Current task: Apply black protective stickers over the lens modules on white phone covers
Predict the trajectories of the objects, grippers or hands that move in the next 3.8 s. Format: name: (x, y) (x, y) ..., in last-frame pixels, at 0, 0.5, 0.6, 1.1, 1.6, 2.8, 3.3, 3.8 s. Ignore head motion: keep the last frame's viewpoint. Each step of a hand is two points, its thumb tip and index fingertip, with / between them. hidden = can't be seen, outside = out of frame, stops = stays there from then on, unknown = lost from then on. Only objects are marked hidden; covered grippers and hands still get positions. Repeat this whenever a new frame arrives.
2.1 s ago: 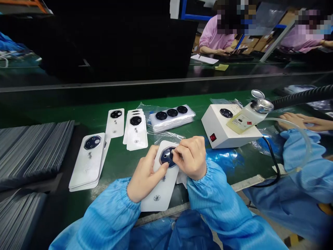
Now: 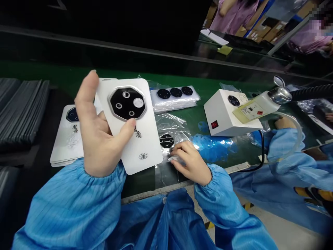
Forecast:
white phone back cover: (134, 127) (164, 164) (163, 165) (161, 161) (163, 152) (165, 161) (163, 163) (164, 154)
small white cleaning cloth: (173, 159) (182, 159) (184, 159) (196, 159) (186, 159) (194, 164) (189, 168) (183, 162)
left hand: (139, 117)/(98, 72) (163, 151)/(142, 103) (164, 153)/(142, 103) (166, 151)/(146, 103) (169, 152)/(153, 108) (165, 159)/(149, 109) (166, 161)/(150, 104) (167, 156)/(156, 110)

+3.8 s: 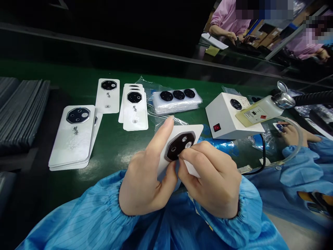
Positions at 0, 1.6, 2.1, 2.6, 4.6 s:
white phone back cover: (174, 161) (175, 179) (176, 174) (173, 168) (175, 171)
small white cleaning cloth: (190, 167) hidden (207, 180) (197, 173) (202, 177)
left hand: (175, 161)/(169, 116) (173, 166)/(156, 109) (173, 171)/(161, 113) (173, 167)/(166, 119) (175, 169)/(175, 120)

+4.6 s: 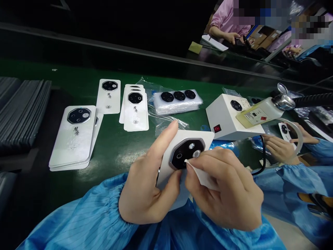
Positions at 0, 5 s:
white phone back cover: (177, 172) (172, 192)
left hand: (177, 170)/(177, 122) (176, 179)/(143, 119)

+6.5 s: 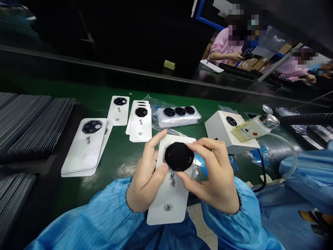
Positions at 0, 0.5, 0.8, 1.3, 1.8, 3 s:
black octagonal lens sticker: (179, 156) (178, 158) (179, 158) (179, 158) (179, 161) (179, 164)
left hand: (168, 160)/(165, 131) (166, 155)/(167, 133) (167, 156)/(168, 134) (168, 155)/(169, 134) (166, 158)/(168, 137) (168, 166)/(166, 136)
right hand: (181, 165)/(188, 146) (182, 167)/(184, 148) (183, 166)/(185, 148) (181, 167)/(184, 148) (182, 170)/(185, 152) (184, 173)/(186, 153)

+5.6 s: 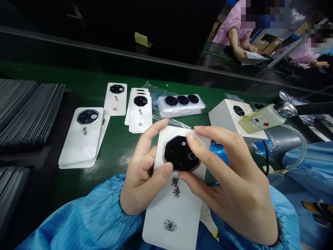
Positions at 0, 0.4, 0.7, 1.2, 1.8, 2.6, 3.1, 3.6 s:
white phone back cover: (176, 186) (176, 182) (181, 181) (182, 175) (174, 173) (174, 193) (175, 192) (174, 190)
black octagonal lens sticker: (182, 153) (182, 152) (187, 159) (188, 150) (174, 149) (178, 159) (178, 158) (178, 154)
left hand: (175, 158)/(164, 120) (178, 160)/(165, 120) (182, 167)/(174, 127) (184, 160)/(179, 169) (182, 165)/(180, 164) (176, 176)/(195, 181) (176, 172)/(192, 172) (174, 171)/(183, 181)
right hand: (188, 166)/(189, 141) (189, 162)/(193, 130) (199, 143)/(198, 151) (202, 139)/(205, 148) (188, 153)/(195, 162) (181, 174)/(182, 179) (179, 174)/(184, 179) (176, 173)/(179, 175)

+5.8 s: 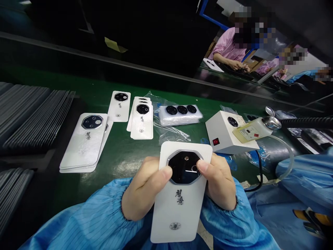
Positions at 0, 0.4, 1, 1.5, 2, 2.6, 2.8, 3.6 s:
white phone back cover: (180, 192) (182, 206) (181, 213) (181, 213) (179, 209) (174, 173) (142, 123) (143, 122)
black octagonal lens sticker: (184, 167) (187, 179) (184, 186) (183, 182) (180, 180) (182, 145) (143, 106) (145, 111)
small white cleaning cloth: hidden hidden hidden hidden hidden (195, 192) (195, 192) (193, 179)
left hand: (173, 163)/(166, 187) (177, 166)/(184, 187) (171, 178)/(199, 177) (169, 168)/(186, 175) (173, 162)/(182, 184) (178, 148)/(178, 147) (145, 121)/(144, 118) (165, 138)/(165, 131)
right hand: (197, 160)/(192, 180) (193, 160)/(202, 180) (192, 164)/(206, 189) (188, 158)/(198, 185) (183, 159)/(192, 182) (187, 134)/(182, 144) (198, 132)/(190, 129) (183, 170)/(187, 172)

